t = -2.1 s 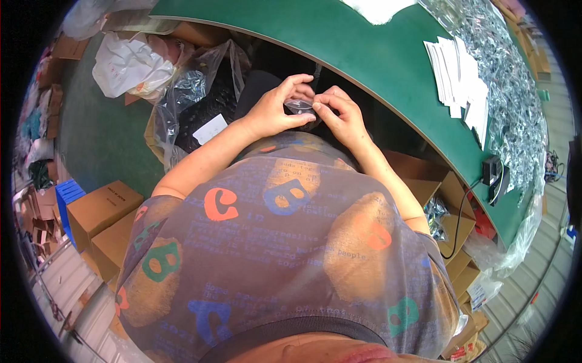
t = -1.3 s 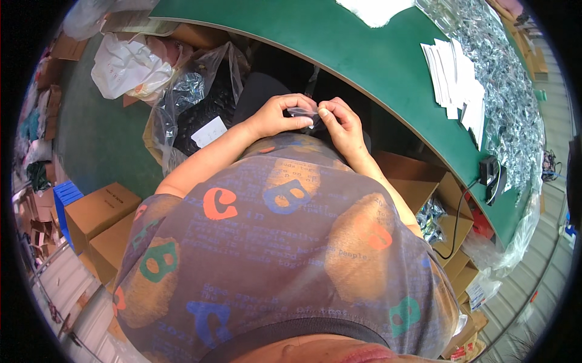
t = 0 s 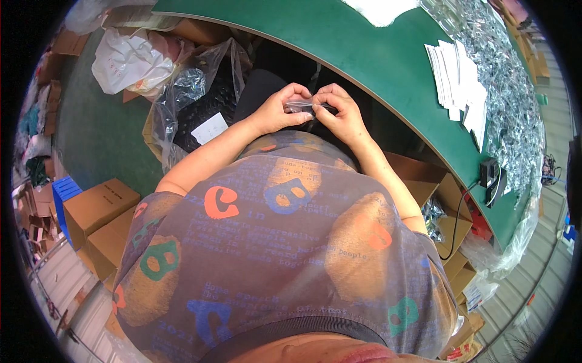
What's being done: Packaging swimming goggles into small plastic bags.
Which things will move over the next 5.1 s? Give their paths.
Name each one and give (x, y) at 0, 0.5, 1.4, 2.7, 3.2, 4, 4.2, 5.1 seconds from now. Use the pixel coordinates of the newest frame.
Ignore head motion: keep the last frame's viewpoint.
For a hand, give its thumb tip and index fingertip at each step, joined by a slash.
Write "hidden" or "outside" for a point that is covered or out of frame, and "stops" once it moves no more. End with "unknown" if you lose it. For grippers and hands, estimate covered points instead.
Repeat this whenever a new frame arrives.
clear zip bag packed with goggles: (302, 108) (301, 106) (298, 108) (353, 144) (491, 241) hidden hidden hidden
black swimming goggles with mirrored lenses: hidden hidden hidden outside outside hidden outside (325, 24)
left hand: (308, 119)/(309, 98) (308, 117)/(309, 87) (309, 125)/(313, 86) (337, 129)/(339, 123) outside unknown
right hand: (315, 111)/(315, 103) (312, 107)/(311, 101) (305, 111)/(307, 108) (373, 146)/(374, 138) (500, 248)/(502, 240) (460, 76)/(496, 46) (351, 2)/outside (449, 24)/(450, 25)

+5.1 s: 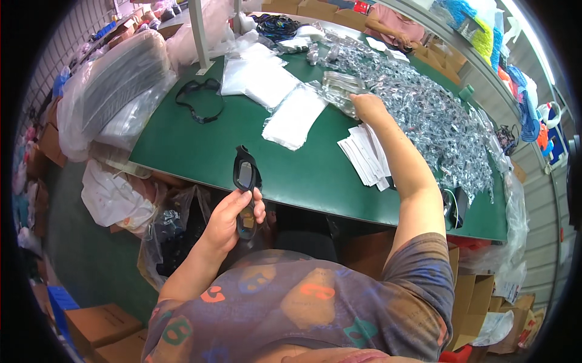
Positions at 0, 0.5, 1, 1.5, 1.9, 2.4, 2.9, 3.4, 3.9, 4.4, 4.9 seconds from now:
black swimming goggles with mirrored lenses: (246, 189) (248, 155) (263, 163) (294, 214) (293, 231) (293, 215) (301, 211) (290, 215) (289, 212) (290, 206) (273, 195)
clear plastic lens protector: (353, 95) (272, 160) (270, 153) (296, 209) (295, 221) (292, 204) (304, 195) (294, 200) (293, 197) (294, 191) hidden
small clear accessory packet: hidden hidden hidden hidden (423, 148) (426, 156) (302, 210) (289, 215) (288, 214) (291, 212) hidden
white folded paper insert: hidden hidden hidden hidden hidden hidden hidden (385, 156) (389, 160) (337, 181) (290, 197)
left hand: (247, 192)/(257, 196) (255, 153)/(267, 156) (270, 173)/(272, 164) (282, 213)/(287, 206) (290, 237)/(294, 233) (291, 217)/(296, 213) (304, 208)/(314, 207) (292, 219)/(302, 208) (292, 216)/(300, 206) (296, 213)/(301, 201) (286, 208)/(290, 190)
right hand: (355, 106)/(356, 105) (284, 175)/(279, 149) (281, 186)/(295, 148) (302, 216)/(299, 200) (417, 149)/(422, 145) (427, 142)/(425, 141) (309, 223)/(309, 218) (376, 163)/(383, 164) (380, 165)/(381, 166) (340, 197)/(337, 195) (292, 213)/(300, 225)

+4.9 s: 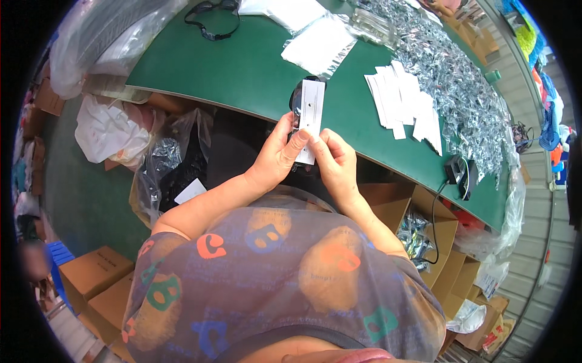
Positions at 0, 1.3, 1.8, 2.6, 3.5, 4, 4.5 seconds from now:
black swimming goggles with mirrored lenses: (296, 109) (304, 124) (311, 132) (300, 150) (272, 179) (320, 144) (351, 144)
white folded paper insert: (310, 121) (291, 115) (305, 137) (288, 152) (275, 170) hidden hidden
small clear zip bag: hidden hidden hidden hidden hidden (326, 51) (305, 103)
left hand: (305, 132)/(309, 114) (289, 114)/(308, 110) (303, 140)/(311, 129) (287, 163)/(297, 159) (282, 155)/(291, 184) (316, 72)/(321, 63) (294, 111)/(300, 100)
right hand: (309, 140)/(315, 156) (318, 141)/(298, 148) (331, 95)/(339, 92) (317, 115)/(318, 103) (294, 178)/(289, 158) (309, 160)/(317, 150) (327, 165)/(334, 157)

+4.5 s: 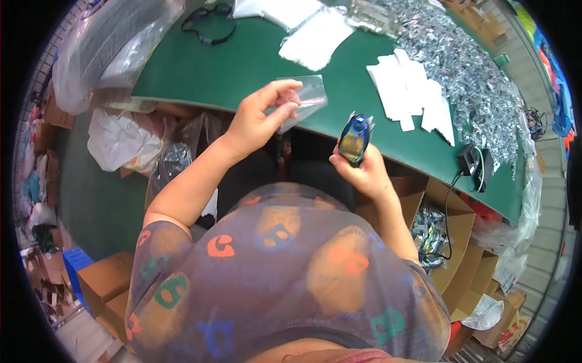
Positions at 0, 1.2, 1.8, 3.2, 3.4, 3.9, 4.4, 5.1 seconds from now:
black swimming goggles with mirrored lenses: (355, 139) (304, 158) (296, 167) (305, 158) (305, 158) (291, 160) (282, 162) (289, 160)
small clear zip bag: (303, 100) (279, 155) (276, 159) (292, 142) (294, 140) (286, 155) (279, 157) (280, 140)
left hand: (292, 109)/(298, 98) (271, 156)/(264, 157) (284, 164)/(281, 156) (288, 158)/(286, 153) (287, 154)/(286, 150) (274, 155)/(273, 151) stops
right hand: (331, 162)/(338, 154) (295, 170)/(296, 153) (289, 173)/(290, 162) (305, 172)/(318, 166) (301, 164)/(302, 166) (300, 177)/(307, 163) (289, 176)/(298, 165) (286, 155)/(282, 160)

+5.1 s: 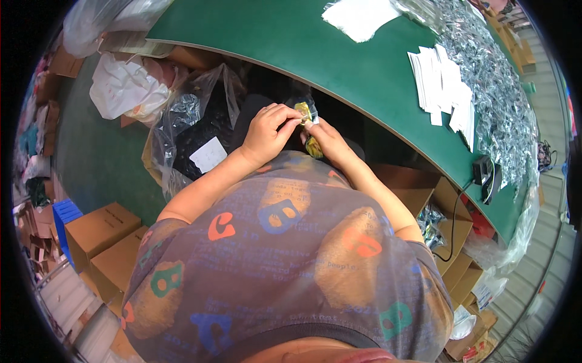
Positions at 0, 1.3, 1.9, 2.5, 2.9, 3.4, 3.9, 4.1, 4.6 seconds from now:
black swimming goggles with mirrored lenses: (309, 128) (310, 124) (318, 116) (313, 119) (317, 119) (316, 129) (309, 159) (312, 154) (304, 152)
small clear zip bag: (304, 105) (304, 116) (314, 109) (310, 109) (315, 115) (316, 132) (307, 159) (306, 155) (302, 152)
left hand: (296, 122)/(297, 118) (301, 106)/(309, 111) (304, 122)/(299, 110) (303, 123)/(304, 119) (316, 131)/(315, 127) (308, 136)/(303, 131) (299, 162)/(288, 150) (281, 136)/(271, 129) (311, 131)/(311, 127)
right hand: (307, 123)/(301, 127) (319, 143)/(314, 125) (321, 128)/(316, 119) (316, 128)/(317, 121) (319, 116)/(319, 119) (329, 132)/(329, 125) (314, 128)/(295, 145) (319, 121)/(300, 140) (315, 122)/(298, 141)

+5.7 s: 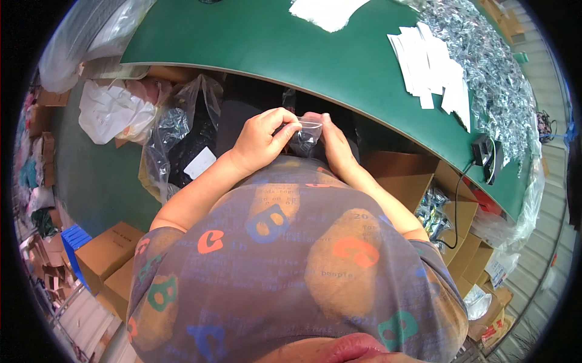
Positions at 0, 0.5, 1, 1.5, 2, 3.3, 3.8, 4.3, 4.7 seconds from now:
black swimming goggles with mirrored lenses: (305, 143) (310, 140) (308, 142) (301, 147) (299, 143) (305, 146) (306, 153) stops
left hand: (297, 127)/(293, 124) (303, 124)/(301, 119) (302, 128)/(303, 103) (295, 138)/(308, 123) (298, 127)/(306, 118) (299, 137)/(305, 127) (307, 150)/(305, 145) (312, 142)/(311, 139) (316, 145)/(314, 138)
right hand: (326, 114)/(304, 118) (326, 123)/(323, 120) (326, 124)/(322, 126) (321, 129)/(317, 133) (321, 123)/(317, 123) (318, 135)/(320, 131) (318, 145)/(319, 140) (321, 141)/(320, 136) (320, 140)/(319, 136)

